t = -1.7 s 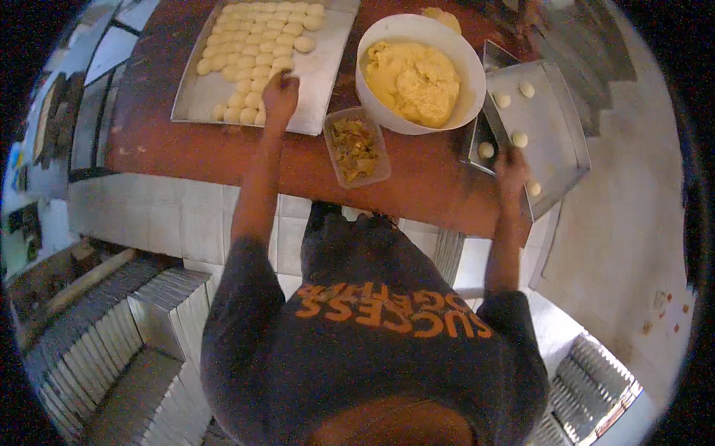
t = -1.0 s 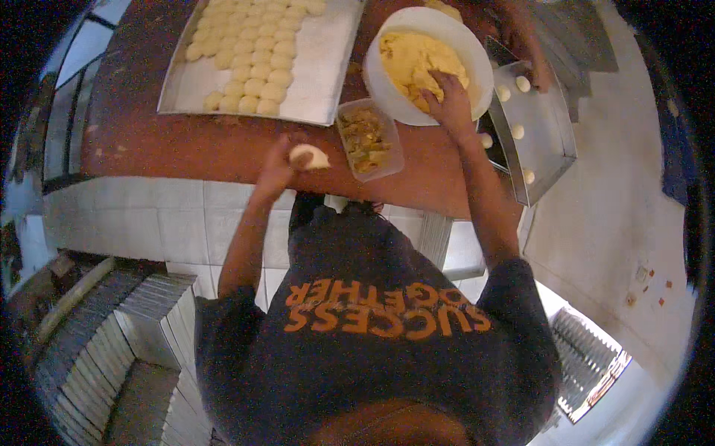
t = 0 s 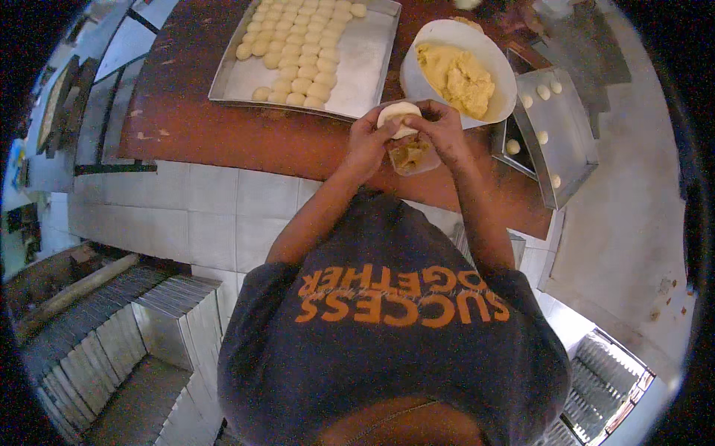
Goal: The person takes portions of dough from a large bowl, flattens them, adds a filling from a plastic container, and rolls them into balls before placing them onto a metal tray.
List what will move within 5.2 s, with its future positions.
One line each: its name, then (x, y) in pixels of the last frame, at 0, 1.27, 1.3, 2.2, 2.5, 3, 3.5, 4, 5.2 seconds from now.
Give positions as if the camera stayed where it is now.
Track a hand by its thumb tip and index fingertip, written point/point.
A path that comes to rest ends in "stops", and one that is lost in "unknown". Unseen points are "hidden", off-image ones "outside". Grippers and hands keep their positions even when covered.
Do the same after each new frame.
pale dough ball: (399, 118) (507, 176) (513, 180) (555, 219) (557, 209) (562, 211) (564, 211) (563, 213) (575, 245)
left hand: (390, 115)/(398, 109) (514, 173)/(507, 171) (517, 178)/(511, 176) (551, 214)/(548, 212) (552, 206)/(550, 202) (555, 207)/(553, 201) (555, 204)/(552, 202) (557, 209)/(555, 205) (563, 236)/(576, 238)
right hand: (407, 115)/(412, 103) (509, 180)/(514, 174) (512, 184)/(517, 177) (546, 222)/(554, 215) (548, 212)/(555, 208) (552, 216)/(562, 212) (551, 217)/(560, 213) (556, 215)/(563, 213) (571, 233)/(565, 222)

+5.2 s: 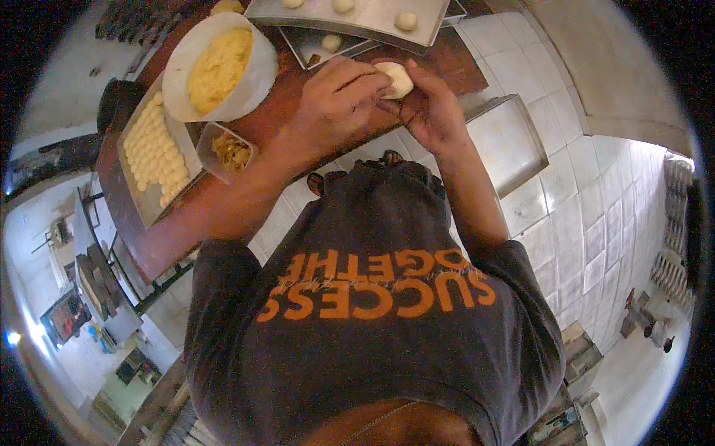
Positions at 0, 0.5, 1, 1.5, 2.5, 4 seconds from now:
pale dough ball: (393, 80) (370, 58) outside stops
pale dough ball: hidden hidden hidden (177, 175) (159, 218) (230, 194)
left hand: (376, 88)/(387, 70) (307, 83)/(268, 70) (238, 171)/(230, 166) (180, 172)/(179, 173) (148, 225)/(155, 210) (229, 195)/(233, 196)
right hand: (415, 62)/(387, 62) (380, 40)/(362, 42) outside (371, 33)/(375, 25) (249, 147)/(238, 139) (245, 48)/(249, 41)

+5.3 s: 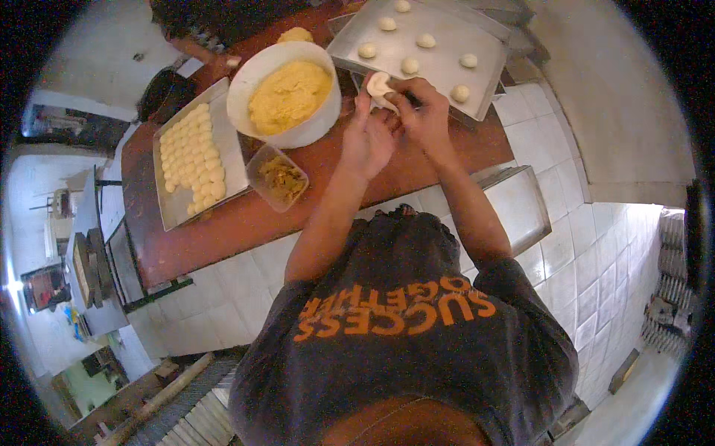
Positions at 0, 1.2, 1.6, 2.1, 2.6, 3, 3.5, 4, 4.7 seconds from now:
pale dough ball: (381, 89) (439, 102) (444, 104) (412, 120) (386, 157) (383, 145) (460, 135) (509, 126) (481, 42)
left hand: (355, 95)/(381, 82) (452, 97)/(454, 98) (455, 106)/(456, 104) (424, 117)/(433, 119) (390, 163)/(396, 159) (391, 150)/(398, 150) (464, 145)/(457, 124) (503, 128)/(497, 102) (379, 211)/(378, 204)
right hand: (389, 99)/(390, 77) (455, 112)/(461, 99) (456, 115)/(461, 106) (426, 134)/(430, 122) (400, 170)/(400, 159) (401, 159)/(401, 149) (486, 151)/(493, 138) (519, 122)/(503, 118) (490, 34)/(493, 25)

